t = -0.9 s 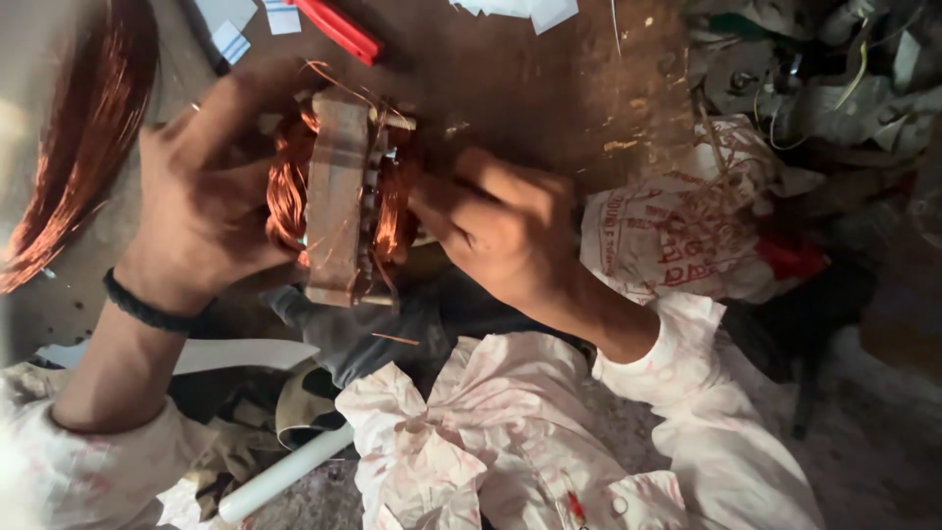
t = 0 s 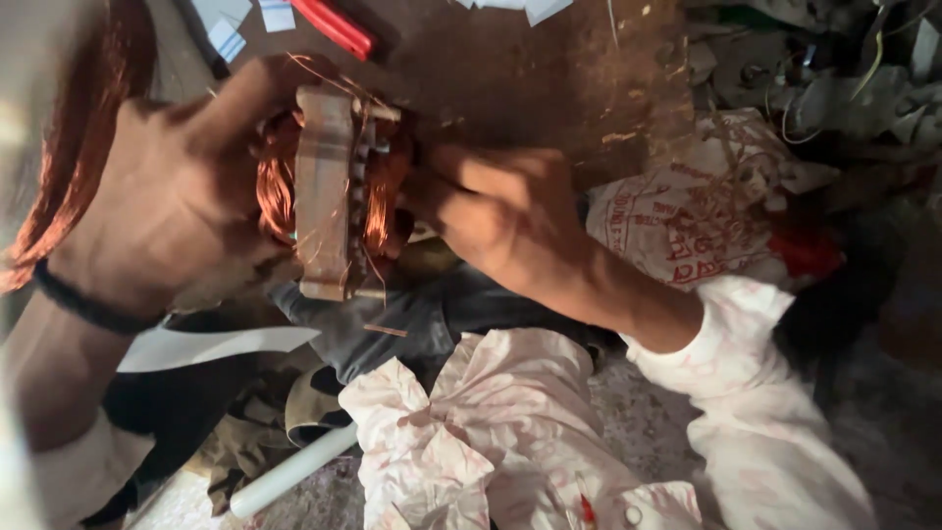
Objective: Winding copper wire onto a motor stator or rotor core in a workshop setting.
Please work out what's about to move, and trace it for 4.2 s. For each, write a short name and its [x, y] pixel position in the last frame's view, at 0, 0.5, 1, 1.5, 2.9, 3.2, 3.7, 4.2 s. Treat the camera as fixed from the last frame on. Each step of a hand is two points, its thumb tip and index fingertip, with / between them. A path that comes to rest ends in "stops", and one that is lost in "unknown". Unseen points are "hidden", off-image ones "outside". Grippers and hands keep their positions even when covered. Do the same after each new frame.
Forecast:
metal stator with copper windings: [328, 193] [338, 194] [367, 197] [358, 190] [349, 155] [348, 148] [347, 154] [355, 161]
left hand: [300, 177]/[305, 108] [349, 189]/[325, 133] [337, 205]/[334, 144] [366, 187]/[345, 151] [374, 239]/[341, 132] [375, 240]/[341, 139] [384, 245]/[335, 140] [388, 258]/[344, 170]
right hand: [426, 188]/[406, 183] [442, 200]/[428, 178] [436, 195]/[427, 183] [460, 200]/[441, 180] [426, 173]/[424, 161] [428, 175]/[416, 155] [428, 169]/[413, 158] [428, 193]/[467, 194]

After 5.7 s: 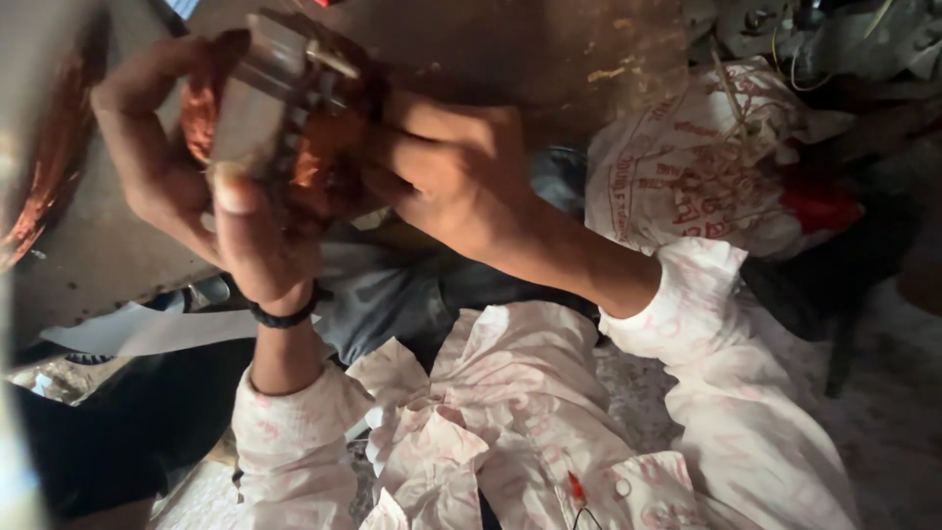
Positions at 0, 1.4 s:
metal stator with copper windings: [271, 118] [190, 144]
left hand: [248, 185]/[195, 69] [127, 98]/[118, 67]
right hand: [373, 163]/[358, 143] [311, 212]/[266, 197]

